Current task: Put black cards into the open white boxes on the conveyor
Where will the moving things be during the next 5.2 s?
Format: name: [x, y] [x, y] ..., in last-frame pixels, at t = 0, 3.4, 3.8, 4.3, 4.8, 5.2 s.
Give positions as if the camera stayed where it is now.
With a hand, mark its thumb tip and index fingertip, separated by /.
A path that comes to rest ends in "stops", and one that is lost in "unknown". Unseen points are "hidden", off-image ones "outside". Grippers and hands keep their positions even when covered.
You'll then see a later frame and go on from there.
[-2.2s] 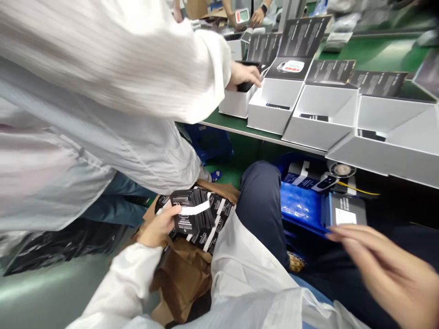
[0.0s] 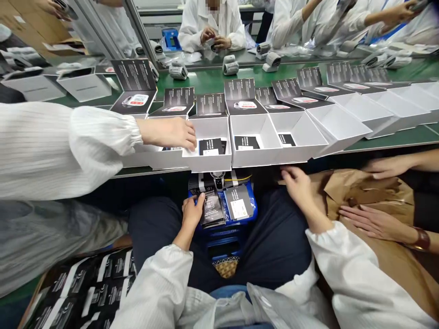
open white box: [252, 135] hidden [210, 138] [134, 138] [122, 143] [122, 143]
open white box: [296, 133] hidden [259, 132] [180, 139] outside outside
open white box: [336, 126] [337, 111] [286, 128] [221, 137] stops
open white box: [369, 117] [385, 100] [331, 118] [266, 135] [266, 140] [266, 140]
black card with white label: hidden hidden hidden hidden [235, 203] [225, 220]
right hand: [280, 172]/[279, 170] [393, 112]/[396, 91] [305, 137]/[310, 136] [232, 164]/[234, 155] [243, 213]/[241, 215] [236, 222]/[226, 219]

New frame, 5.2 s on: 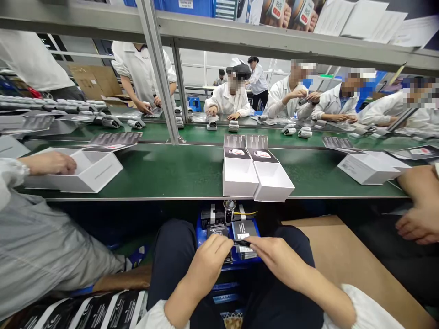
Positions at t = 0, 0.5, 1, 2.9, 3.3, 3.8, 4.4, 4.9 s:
open white box: [239, 175] [239, 175] [239, 175] [224, 167] [152, 176] stops
open white box: [272, 178] [272, 178] [272, 178] [257, 169] [191, 178] [187, 179] stops
open white box: [365, 168] [365, 168] [365, 168] [294, 175] [223, 180] stops
open white box: [390, 165] [390, 165] hidden [323, 164] [256, 175] [256, 178] stops
black card with white label: [241, 243] [158, 180] stops
black card with white label: hidden [243, 238] [242, 238] [192, 183] stops
black card with white label: hidden hidden hidden hidden [245, 238] [245, 238] [248, 241] [220, 182]
left hand: [226, 246]/[236, 242] [211, 256]/[225, 234] [222, 266]/[230, 258] [241, 188]/[236, 189] [178, 193]/[173, 197] [208, 255]/[221, 235] [220, 248]/[231, 243] [209, 251]/[220, 232]
right hand: [252, 245]/[242, 243] [243, 207]/[241, 204] [250, 248]/[252, 255] [313, 168]/[306, 162] [232, 193]/[242, 190] [251, 245]/[246, 237] [250, 242]/[245, 244] [236, 204]/[233, 201]

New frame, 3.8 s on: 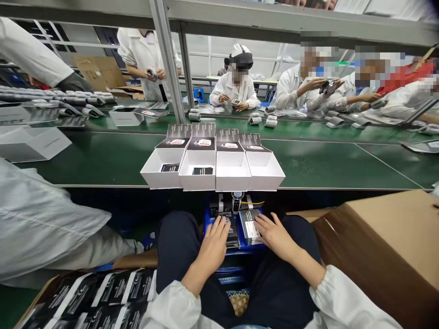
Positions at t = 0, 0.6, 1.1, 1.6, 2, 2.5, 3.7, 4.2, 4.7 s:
black card with white label: [251, 226] [255, 228] [228, 172] [228, 172] [228, 172] [228, 172] hidden hidden hidden
black card with white label: hidden hidden [253, 226] [253, 224] [255, 184] [254, 175] hidden hidden hidden
left hand: [216, 240]/[228, 222] [229, 233]/[240, 229] [217, 236]/[228, 219] [220, 236]/[233, 230] [243, 199]/[251, 187] [188, 188]/[189, 177] outside/[145, 317] [154, 251]/[153, 239] [224, 251]/[221, 219]
right hand: [257, 232]/[252, 225] [258, 229]/[252, 231] [245, 193]/[242, 190] [257, 234]/[258, 238] [278, 194]/[263, 186] [267, 171]/[263, 168] unknown

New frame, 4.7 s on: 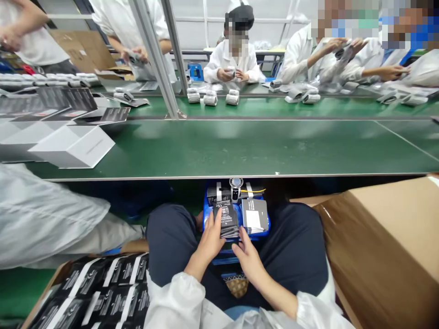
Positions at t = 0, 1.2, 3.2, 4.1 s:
banded bundle of black cards: hidden hidden [114, 283] [226, 287]
left hand: [223, 240]/[219, 209] [237, 222]/[235, 205] [103, 292]/[121, 278] [222, 266]/[224, 262]
right hand: [233, 245]/[237, 228] [266, 228]/[274, 211] [232, 268]/[223, 245] [240, 297]/[245, 292]

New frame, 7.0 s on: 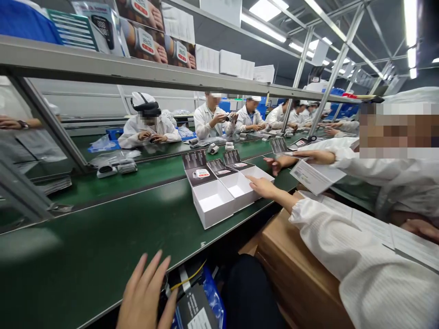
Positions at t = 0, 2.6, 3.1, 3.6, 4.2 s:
open white box: [212, 201] hidden [147, 229] [142, 235] outside
open white box: [238, 189] hidden [190, 215] [189, 220] [108, 286]
open white box: [258, 178] [222, 199] [222, 199] [222, 199] [178, 242]
open white box: hidden [264, 176] [264, 176] [248, 192] [221, 217]

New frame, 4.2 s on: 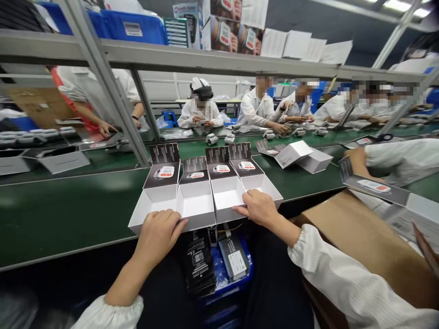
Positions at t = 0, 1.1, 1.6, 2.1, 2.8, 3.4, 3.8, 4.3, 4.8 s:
open white box: [154, 208] [138, 216] stops
open white box: [195, 204] [178, 208] stops
open white box: [228, 196] [214, 202] stops
open white box: [261, 189] [249, 196] stops
black card with white label: [234, 258] [231, 275] [147, 213] stops
black card with white label: hidden hidden [216, 280] [233, 259] [182, 208] [184, 203] stops
black card with white label: hidden hidden hidden hidden [211, 281] [235, 258] [224, 269] [214, 199] [214, 199]
left hand: [186, 217]/[178, 224] [187, 292]/[199, 279] [154, 284]/[161, 270] [190, 297]/[209, 278] [176, 258]/[159, 246] [186, 295]/[201, 278] [202, 278]/[213, 268] [189, 292]/[202, 269] [194, 299]/[210, 286]
right hand: [233, 206]/[244, 202] [228, 263]/[225, 266] [166, 228]/[159, 222] [241, 274]/[241, 278] [193, 219]/[180, 214] [240, 276]/[239, 277] [232, 266]/[222, 260] [227, 256]/[226, 251] [238, 264]/[240, 269]

